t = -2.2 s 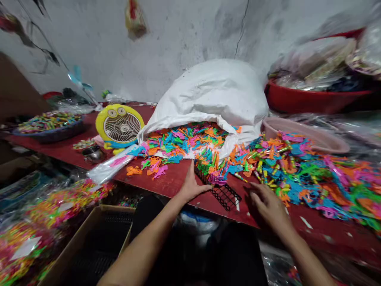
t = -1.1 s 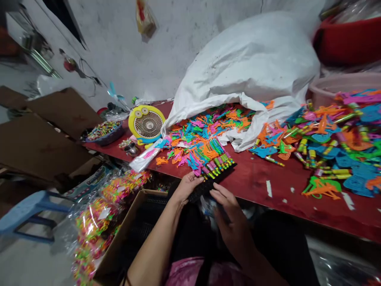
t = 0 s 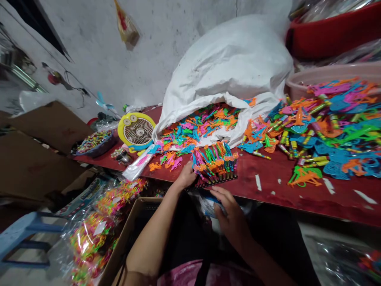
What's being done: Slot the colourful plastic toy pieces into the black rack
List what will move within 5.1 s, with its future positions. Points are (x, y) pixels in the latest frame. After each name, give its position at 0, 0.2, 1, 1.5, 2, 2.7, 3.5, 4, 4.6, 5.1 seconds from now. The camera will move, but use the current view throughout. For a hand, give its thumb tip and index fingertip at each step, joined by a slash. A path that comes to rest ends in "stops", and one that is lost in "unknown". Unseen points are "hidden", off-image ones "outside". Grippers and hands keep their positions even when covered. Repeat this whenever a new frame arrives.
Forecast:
black rack with colourful toy pieces: (215, 168) (216, 167) (219, 169) (221, 174) (219, 170) (223, 169) (227, 169) (237, 167) stops
left hand: (201, 170)/(204, 169) (201, 169)/(203, 167) (206, 182)/(205, 176) (209, 189)/(208, 183) (207, 181)/(208, 177) (213, 185)/(210, 173) (220, 185)/(216, 173) (224, 181)/(218, 173) (225, 182)/(219, 175) (227, 180)/(222, 175)
right hand: (217, 204)/(210, 193) (222, 199)/(216, 189) (233, 180)/(232, 175) (234, 180)/(231, 166) (222, 172)/(227, 169) (225, 170)/(227, 162) (236, 172)/(232, 149) (235, 181)/(265, 152) stops

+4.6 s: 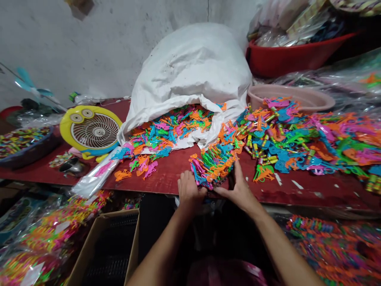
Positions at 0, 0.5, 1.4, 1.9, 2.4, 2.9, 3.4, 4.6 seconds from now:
green and orange toy piece: (264, 172) (264, 172) (264, 172) (264, 172) (264, 172) (264, 172) (264, 172) (257, 167)
left hand: (203, 185)/(197, 178) (205, 183)/(200, 178) (200, 177)/(199, 178) (208, 179)/(197, 159) (208, 171)/(201, 156) (212, 172)/(201, 151) (220, 158)/(214, 153) (201, 153)/(193, 153)

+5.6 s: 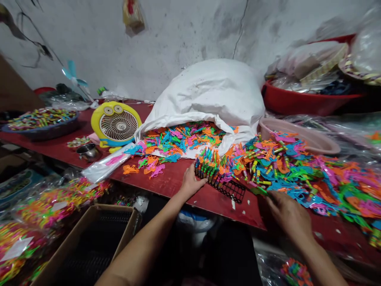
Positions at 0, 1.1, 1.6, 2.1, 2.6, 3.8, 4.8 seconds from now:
black rack with colourful toy pieces: (218, 176) (208, 177) (208, 177) (210, 176) (210, 175) (202, 167) (200, 165)
green and orange toy piece: (257, 189) (231, 193) (245, 184) (232, 180) (229, 181) hidden hidden
left hand: (206, 179)/(198, 162) (221, 209)/(224, 218) (208, 196)/(212, 195) (207, 176)/(209, 166) (207, 176)/(209, 166) (226, 175)/(226, 171) (226, 174)/(227, 172)
right hand: (267, 197)/(265, 197) (237, 205)/(230, 203) (231, 190)/(234, 201) (223, 185)/(230, 198) (220, 189)/(230, 202) (218, 187)/(217, 187) (215, 187)/(213, 187)

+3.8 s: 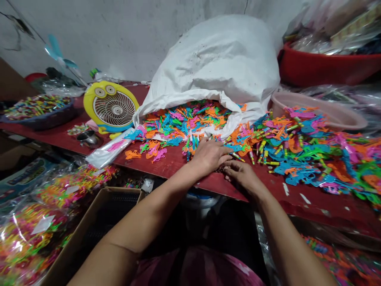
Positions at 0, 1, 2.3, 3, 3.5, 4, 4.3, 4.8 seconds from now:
black rack with colourful toy pieces: (205, 149) (203, 148) (204, 160) (206, 161) (205, 160) (205, 160) (205, 160) (206, 156)
green and orange toy piece: hidden hidden (202, 164) (200, 161) (200, 160) (200, 159) (199, 159) (194, 154)
blue toy piece: hidden hidden (231, 150) (227, 172) (222, 173) (223, 174) (223, 171) (215, 176)
left hand: (232, 157)/(232, 153) (232, 156)/(233, 154) (202, 166)/(197, 151) (209, 165)/(209, 156) (208, 165)/(211, 157) (208, 165)/(211, 157) (207, 165)/(209, 153) (213, 184)/(210, 168)
right hand: (223, 169)/(221, 169) (219, 170)/(218, 169) (241, 156)/(238, 157) (219, 171)/(220, 168) (215, 172)/(215, 174) (215, 173)/(215, 171) (215, 172)/(216, 172) (211, 183)/(216, 187)

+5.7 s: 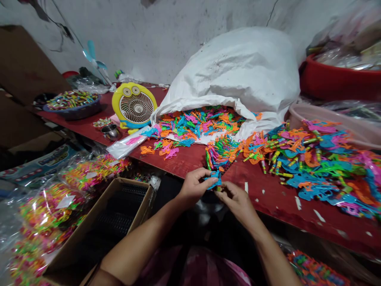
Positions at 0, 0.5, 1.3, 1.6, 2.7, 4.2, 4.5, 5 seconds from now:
blue toy piece: (214, 180) (231, 170) (223, 167) (224, 166) (217, 164) hidden hidden hidden
left hand: (219, 180)/(217, 180) (206, 165)/(210, 162) (208, 161)/(212, 159) (210, 163)/(218, 157) (218, 161)/(215, 162) (223, 156)/(219, 155) (224, 154)/(219, 155) (226, 154)/(222, 152)
right hand: (217, 192)/(217, 194) (229, 177)/(228, 176) (221, 174)/(220, 173) (221, 174)/(220, 174) unknown

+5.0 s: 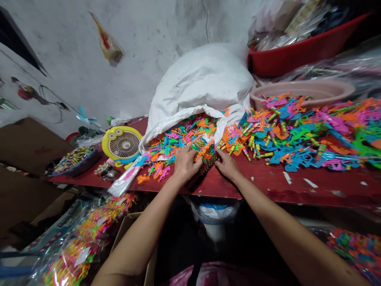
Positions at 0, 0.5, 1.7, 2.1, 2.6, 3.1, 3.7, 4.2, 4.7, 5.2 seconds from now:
black rack with colourful toy pieces: (204, 160) (203, 164) (211, 168) (214, 170) (213, 171) (213, 170) (213, 170) (214, 169) (209, 168) (206, 168)
green and orange toy piece: hidden hidden (243, 153) (245, 171) (241, 169) (247, 171) (251, 170) (254, 167) (246, 171) (225, 177)
left hand: (202, 157)/(199, 157) (200, 155)/(199, 160) (215, 189)/(207, 180) (219, 192)/(210, 180) (217, 193)/(210, 180) (211, 194)/(208, 182) (208, 188)/(208, 180) (207, 186)/(209, 181) (203, 187)/(204, 181) (186, 183)/(191, 178)
right hand: (217, 161)/(214, 148) (217, 163)/(212, 148) (244, 167)/(251, 163) (234, 179)/(237, 176) (231, 176)/(231, 176) (239, 171)/(247, 175) (240, 171)/(246, 175) (239, 172)/(243, 174) (237, 178)/(238, 176) (221, 186)/(222, 184)

